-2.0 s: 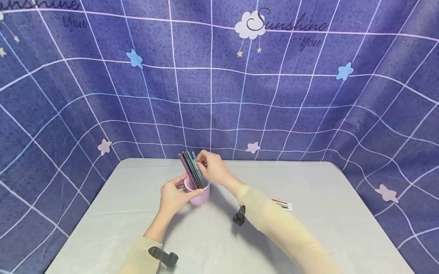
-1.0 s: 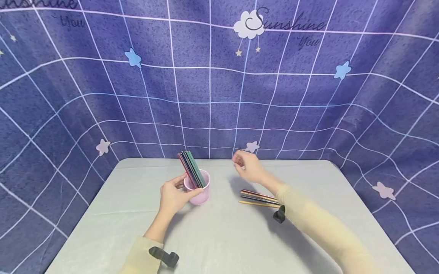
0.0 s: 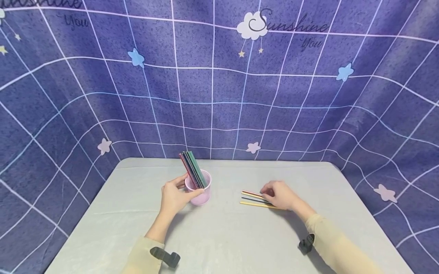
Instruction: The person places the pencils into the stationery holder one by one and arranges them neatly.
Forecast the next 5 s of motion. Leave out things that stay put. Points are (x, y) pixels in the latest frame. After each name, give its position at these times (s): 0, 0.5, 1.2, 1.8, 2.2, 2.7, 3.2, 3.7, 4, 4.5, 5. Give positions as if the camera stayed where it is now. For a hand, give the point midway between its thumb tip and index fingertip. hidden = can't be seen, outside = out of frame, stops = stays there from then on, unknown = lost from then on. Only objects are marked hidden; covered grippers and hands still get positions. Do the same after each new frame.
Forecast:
red pencil: (265, 196) (265, 197) (249, 162) (214, 148) (198, 165) (194, 172) stops
right hand: (258, 194) (256, 198) (242, 163) (209, 147) (192, 162) (188, 172) (190, 172) (193, 167) (210, 162) (245, 170) (258, 189)

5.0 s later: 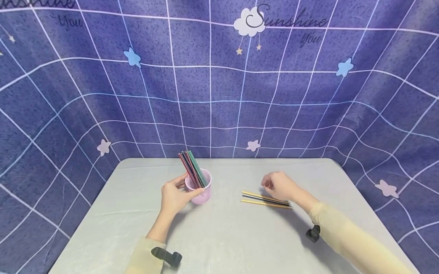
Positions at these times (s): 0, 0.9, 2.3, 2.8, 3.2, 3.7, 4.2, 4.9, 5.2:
yellow pencil: (265, 198) (265, 198) (201, 162) (198, 170) stops
right hand: (258, 187) (257, 199) (196, 160) (194, 170) (192, 171) (198, 164) (230, 155) (254, 184) (254, 197)

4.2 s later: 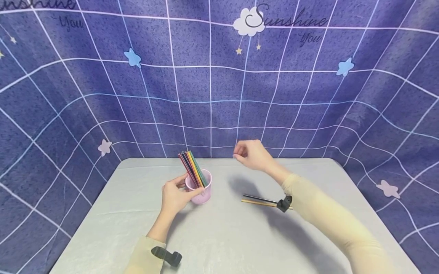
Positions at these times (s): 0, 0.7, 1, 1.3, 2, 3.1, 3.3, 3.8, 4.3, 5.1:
dark blue pencil: (267, 201) (267, 201) (267, 201) (266, 199) (264, 180) (207, 154) (202, 162) (199, 170) stops
right hand: (230, 155) (255, 183) (254, 196) (254, 198) (253, 179) (202, 149) (198, 155) (193, 162) (191, 165) (207, 159)

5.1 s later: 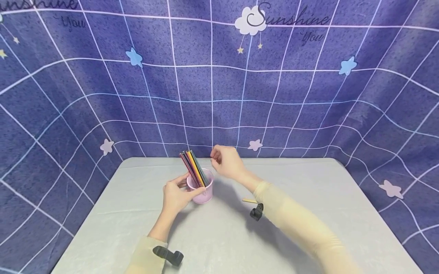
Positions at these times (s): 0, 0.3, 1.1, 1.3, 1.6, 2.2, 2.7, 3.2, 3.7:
yellow pencil: (268, 204) (268, 204) (268, 204) (268, 204) (267, 204) (267, 203) (254, 170) (218, 144) (194, 166)
right hand: (208, 159) (227, 158) (258, 176) (259, 185) (258, 198) (257, 202) (247, 170) (213, 144) (189, 162)

